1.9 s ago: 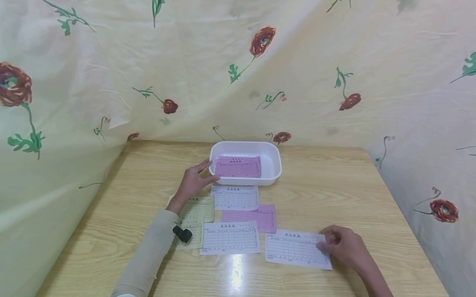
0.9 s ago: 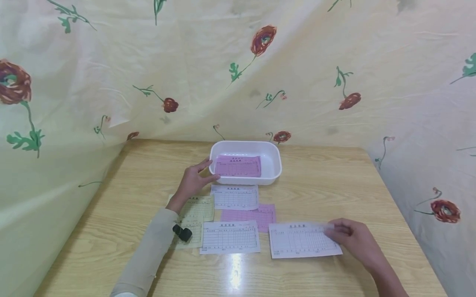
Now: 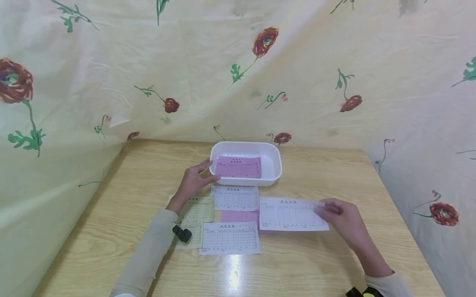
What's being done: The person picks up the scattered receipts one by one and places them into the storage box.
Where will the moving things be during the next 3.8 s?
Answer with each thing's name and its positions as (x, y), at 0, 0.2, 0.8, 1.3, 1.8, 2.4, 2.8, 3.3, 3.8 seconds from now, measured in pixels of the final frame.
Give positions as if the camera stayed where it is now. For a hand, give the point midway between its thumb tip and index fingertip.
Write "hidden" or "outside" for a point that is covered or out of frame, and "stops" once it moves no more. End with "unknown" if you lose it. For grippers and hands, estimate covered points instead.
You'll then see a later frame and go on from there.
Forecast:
white paper receipt: (294, 214) (293, 208) (283, 191) (273, 176) (263, 164) (252, 158) (246, 159) (240, 162) (239, 165)
right hand: (324, 205) (323, 199) (314, 183) (304, 170) (293, 159) (281, 152) (273, 152) (265, 155) (263, 154)

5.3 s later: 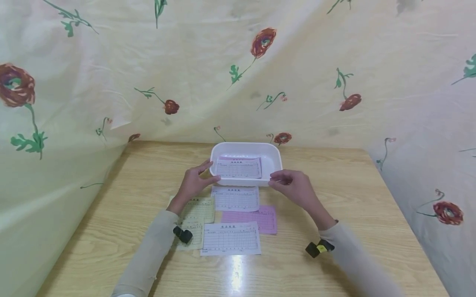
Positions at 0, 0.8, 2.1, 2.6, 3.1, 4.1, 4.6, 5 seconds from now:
white paper receipt: (236, 199) (236, 199) (238, 198) (240, 198) (246, 198) (248, 186) (252, 170) (251, 162)
right hand: (277, 182) (268, 194) (264, 194) (267, 194) (276, 192) (280, 181) (284, 167) (283, 160)

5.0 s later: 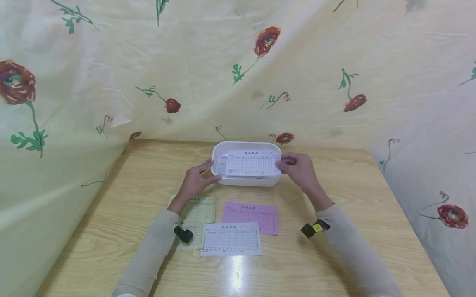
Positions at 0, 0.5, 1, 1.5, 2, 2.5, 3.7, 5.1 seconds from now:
white paper receipt: (253, 163) (250, 158) (243, 163) (240, 165) stops
right hand: (286, 161) (281, 157) (271, 159) (266, 160) (265, 161) (267, 159) (283, 196) (281, 212)

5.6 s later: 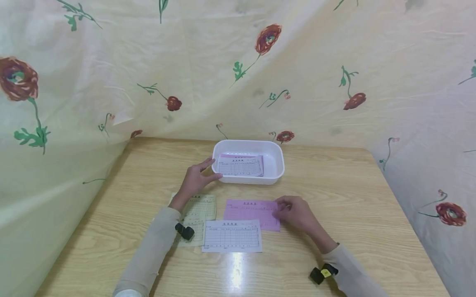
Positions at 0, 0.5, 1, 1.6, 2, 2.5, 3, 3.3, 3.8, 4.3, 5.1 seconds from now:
pink paper receipt: (253, 214) (253, 210) (254, 204) (255, 200) (256, 196) (256, 184) (256, 165) (257, 155) (251, 152) (246, 153) (241, 163)
right hand: (282, 209) (283, 206) (285, 199) (287, 195) (288, 192) (290, 180) (291, 161) (290, 153) (281, 148) (275, 150) (267, 155)

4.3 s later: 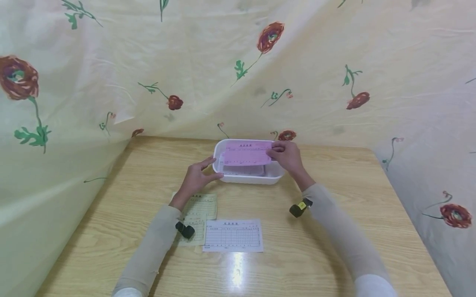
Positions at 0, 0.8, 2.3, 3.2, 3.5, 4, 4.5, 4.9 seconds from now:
pink paper receipt: (248, 153) (242, 163) stops
right hand: (277, 150) (268, 155) (273, 172) (269, 215) (267, 220) (266, 225) (264, 226) (263, 228)

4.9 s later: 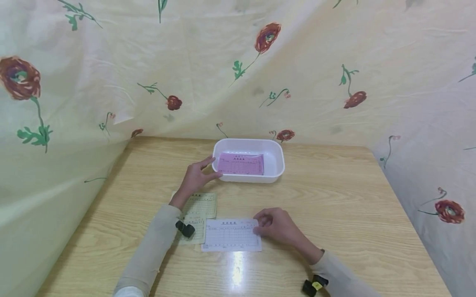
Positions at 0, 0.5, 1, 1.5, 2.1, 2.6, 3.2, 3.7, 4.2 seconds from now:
white paper receipt: (232, 235) (236, 233) (240, 231) (243, 224) (246, 200) (251, 177) (252, 162) (249, 156) (247, 155)
right hand: (262, 226) (266, 221) (270, 217) (273, 210) (279, 193) (285, 173) (285, 159) (280, 152) (277, 150)

